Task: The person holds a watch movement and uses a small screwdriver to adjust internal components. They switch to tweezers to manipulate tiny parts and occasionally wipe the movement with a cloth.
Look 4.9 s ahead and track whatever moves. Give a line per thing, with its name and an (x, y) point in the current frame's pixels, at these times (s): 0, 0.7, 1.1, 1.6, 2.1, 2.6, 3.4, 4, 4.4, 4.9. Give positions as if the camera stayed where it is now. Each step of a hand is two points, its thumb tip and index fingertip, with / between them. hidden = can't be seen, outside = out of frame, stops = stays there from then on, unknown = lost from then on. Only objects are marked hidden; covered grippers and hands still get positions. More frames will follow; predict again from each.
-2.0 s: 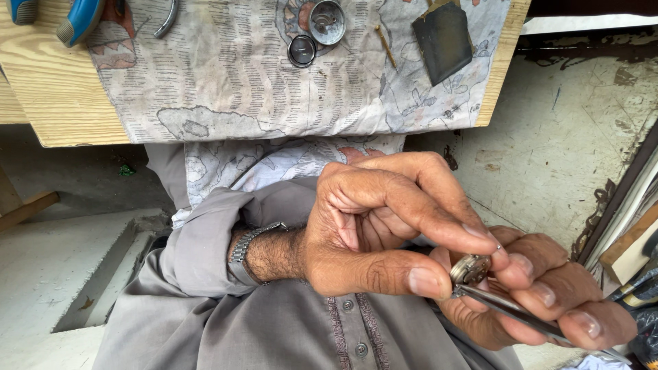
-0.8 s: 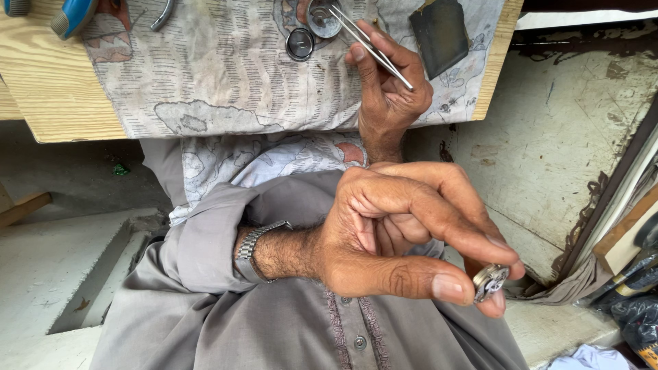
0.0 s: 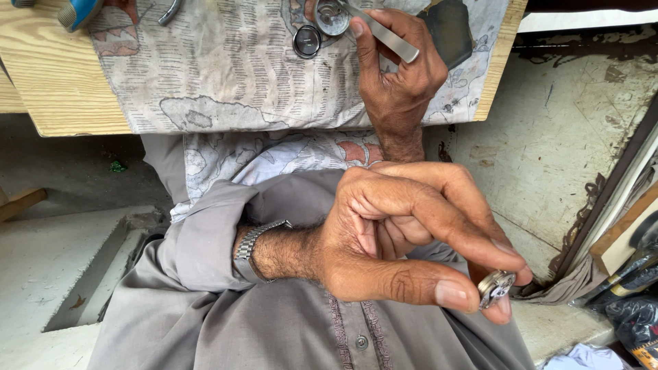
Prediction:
round metal watch movement: (496, 288) (477, 268) (482, 260) (495, 273) (487, 265) (476, 261) (478, 264) (486, 276) stops
steel tweezers: (378, 32) (446, 46) (478, 163) (534, 367) (514, 342) (493, 320) (493, 319) (550, 338) (548, 339) (567, 347)
tiny metal watch bridge: hidden hidden hidden hidden hidden hidden hidden (505, 298) (504, 301) (513, 326)
left hand: (462, 287)/(489, 260) (443, 285)/(468, 233) (452, 279)/(469, 205) (465, 286)/(496, 214) (454, 282)/(483, 212) (447, 287)/(460, 230) (448, 287)/(469, 228) (449, 293)/(477, 239) (448, 296)/(472, 246) (457, 301)/(488, 237)
right hand: (358, 29)/(378, 20) (455, 64)/(440, 60) outside/(640, 359) (503, 326)/(563, 343) (498, 326)/(540, 328) (475, 315)/(529, 339) (491, 321)/(534, 315) (526, 352)/(591, 332) (509, 331)/(581, 328) (559, 338)/(626, 336)

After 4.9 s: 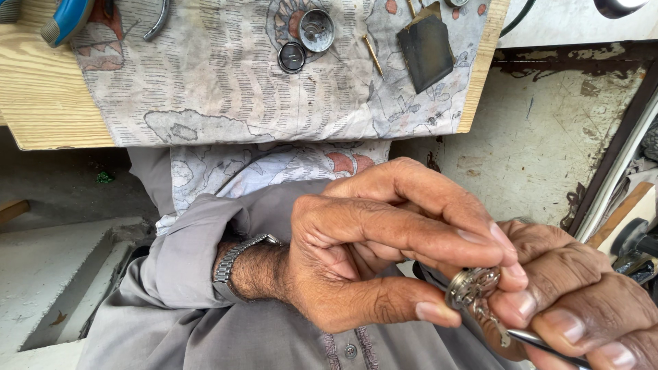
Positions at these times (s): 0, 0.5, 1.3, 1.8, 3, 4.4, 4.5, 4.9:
round metal watch movement: (473, 286) (471, 275) (486, 299) (487, 294) (504, 288) (501, 279) stops
steel tweezers: (550, 350) (444, 205) (353, 79) (346, 74) hidden (413, 46) stops
small brass screwdriver: (372, 56) (372, 56) (372, 56) (372, 56) (385, 45) (518, 335) (518, 332) (527, 327)
tiny metal watch bridge: (500, 331) (413, 191) (313, 31) (312, 26) hidden hidden hidden hidden
left hand: (443, 308)/(471, 246) (447, 295)/(477, 239) (457, 313)/(499, 262) (460, 308)/(501, 255) (471, 302)/(499, 268) (471, 293)/(499, 259) stops
right hand: (543, 342)/(603, 338) (581, 311)/(621, 310) (340, 68)/(346, 62) (328, 67)/(337, 56) (381, 52)/(388, 38) (552, 312)/(525, 294) (557, 316)/(531, 296) (592, 359)/(584, 335)

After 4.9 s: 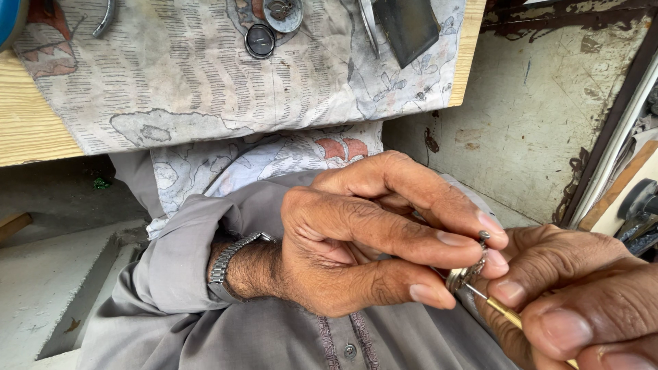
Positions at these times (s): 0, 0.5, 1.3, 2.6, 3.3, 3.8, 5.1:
round metal watch movement: (466, 272) (467, 274) (464, 297) (451, 290) (450, 289) (435, 285) (451, 282)
small brass screwdriver: (512, 318) (518, 310) hidden (486, 310) (484, 312) (479, 314) (518, 320)
left hand: (440, 291)/(461, 251) (446, 292)/(461, 248) (431, 313)/(456, 267) (422, 314)/(437, 266) (423, 311)/(441, 264) (411, 305)/(427, 254) (416, 301)/(436, 250)
right hand: (584, 346)/(572, 323) (538, 295)/(502, 275) (541, 307)/(515, 271) (508, 281)/(476, 281) (513, 284)/(480, 267) (481, 305)/(444, 260) (525, 266)/(492, 266)

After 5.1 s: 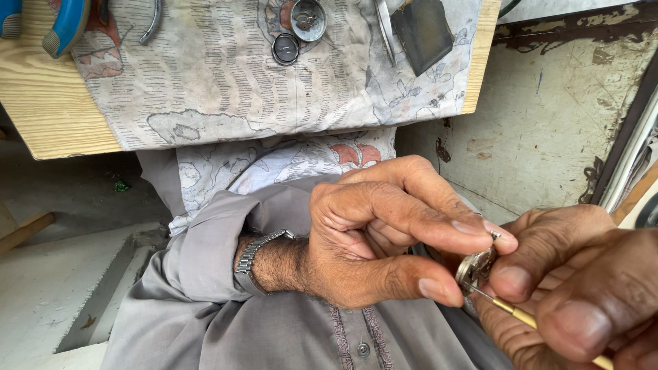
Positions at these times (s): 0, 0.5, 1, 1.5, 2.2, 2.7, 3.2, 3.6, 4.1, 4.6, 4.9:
small brass screwdriver: (533, 322) (539, 325) (522, 317) (555, 350) (529, 323) (524, 320) (526, 326) (536, 334) (531, 323) (539, 331) (534, 327)
left hand: (440, 287)/(461, 237) (440, 286)/(462, 235) (443, 291)/(465, 240) (446, 296)/(458, 249) (456, 290)/(467, 245) (456, 289)/(470, 243) (458, 290)/(474, 247) (460, 284)/(476, 244) (456, 282)/(476, 244) (451, 282)/(469, 244) (454, 286)/(468, 249)
right hand: (540, 268)/(507, 267) (557, 297)/(517, 266) (621, 344)/(576, 308) (537, 304)/(494, 302) (602, 353)/(586, 330) (597, 348)/(584, 328) (514, 289)/(482, 277) (550, 316)/(507, 294) (556, 304)/(524, 318) (540, 300)/(516, 305) (526, 282)/(494, 281)

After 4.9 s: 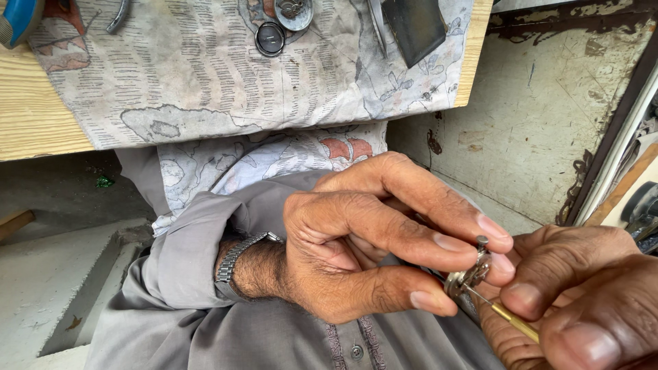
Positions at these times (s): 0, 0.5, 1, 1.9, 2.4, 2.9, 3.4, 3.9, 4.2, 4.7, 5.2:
round metal watch movement: (468, 276) (469, 277) (494, 278) (480, 277) (453, 281) (461, 272) (477, 263) (481, 265) (486, 269) (508, 287) (492, 282)
steel tweezers: (376, 24) (376, 24) (376, 24) (378, 6) (598, 181) (505, 344) (529, 324) (532, 319) (534, 320) (410, 66) (333, 49)
small brass screwdriver: (524, 328) (536, 324) (481, 242) (340, 33) stops
left hand: (441, 297)/(455, 258) (440, 293)/(459, 256) (462, 293)/(484, 259) (448, 299)/(466, 257) (422, 305)/(423, 263) (427, 290)/(451, 221) (441, 281)/(471, 225) (445, 288)/(470, 226) (450, 291)/(474, 228) (476, 306)/(502, 259) (461, 301)/(482, 260)
right hand: (517, 280)/(485, 280) (534, 285)/(523, 274) (392, 14)/(396, 1) (375, 12)/outside (562, 230)/(603, 219) (565, 369)/(585, 346) (519, 336)/(566, 325) (526, 346)/(585, 337) (529, 343)/(584, 327) (376, 53)/(392, 39) (307, 37)/(318, 27)

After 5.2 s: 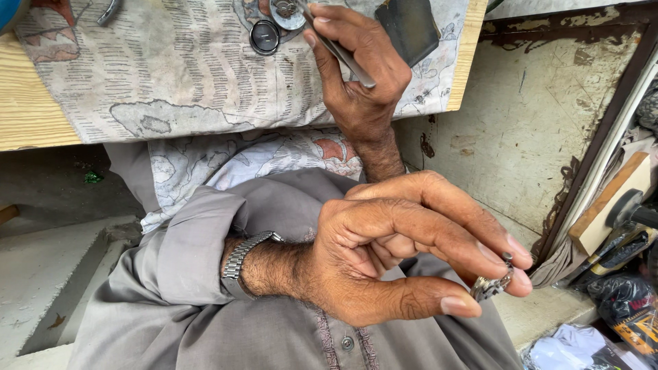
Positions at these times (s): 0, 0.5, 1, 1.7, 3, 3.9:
round metal watch movement: (491, 285) (484, 282) (468, 274) (476, 270) (483, 286) (479, 286)
steel tweezers: (337, 49) (348, 30) (604, 305) (513, 323) (348, 37) (344, 27)
left hand: (461, 303)/(483, 262) (453, 296)/(477, 256) (434, 286)/(458, 250) (441, 288)/(459, 246) (456, 305)/(479, 268) (452, 301)/(472, 261)
right hand: (308, 37)/(320, 27) (317, 32)/(343, 19) (503, 240)/(543, 226) (524, 341)/(580, 330) (323, 37)/(341, 17) (314, 27)/(335, 15)

